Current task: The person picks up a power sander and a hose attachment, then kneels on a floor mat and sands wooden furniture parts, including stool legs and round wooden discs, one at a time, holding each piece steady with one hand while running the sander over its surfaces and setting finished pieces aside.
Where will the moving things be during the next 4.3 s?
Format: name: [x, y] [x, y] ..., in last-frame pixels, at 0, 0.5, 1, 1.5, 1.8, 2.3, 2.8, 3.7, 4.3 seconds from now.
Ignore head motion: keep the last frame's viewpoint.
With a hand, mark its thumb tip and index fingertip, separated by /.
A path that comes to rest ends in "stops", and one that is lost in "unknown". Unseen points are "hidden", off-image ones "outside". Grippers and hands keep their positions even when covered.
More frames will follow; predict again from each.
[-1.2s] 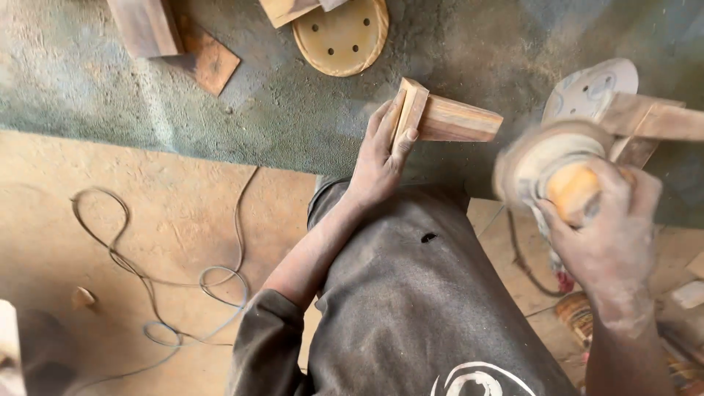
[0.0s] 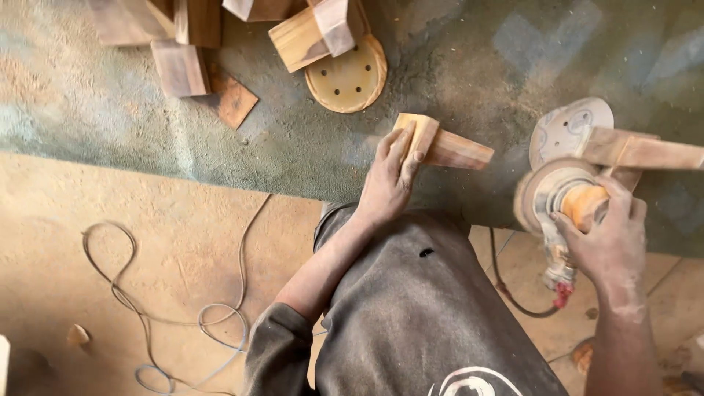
orange and silver orbital sander with hose: [567, 202] [507, 194] [533, 198] [511, 180] [496, 167] [481, 182] [550, 207] [547, 201] [476, 164]
tapered wooden leg with flat base: [442, 145] [437, 145] [427, 134] [441, 145] [433, 140] [433, 143] [443, 147] [422, 149] [418, 132]
left hand: [418, 154]/[410, 124] [414, 154]/[406, 124] [400, 149]/[395, 123] [424, 157]/[419, 125] [430, 158]/[426, 127] [431, 159]/[424, 126] [424, 164]/[415, 126] [409, 168]/[399, 127] [410, 163]/[411, 122]
right hand: [550, 219]/[602, 176] [498, 226]/[524, 180] [529, 223]/[547, 179] [501, 214]/[541, 167] [485, 196]/[514, 145] [473, 210]/[496, 164] [537, 220]/[588, 192] [527, 220]/[584, 196] [468, 195]/[490, 144]

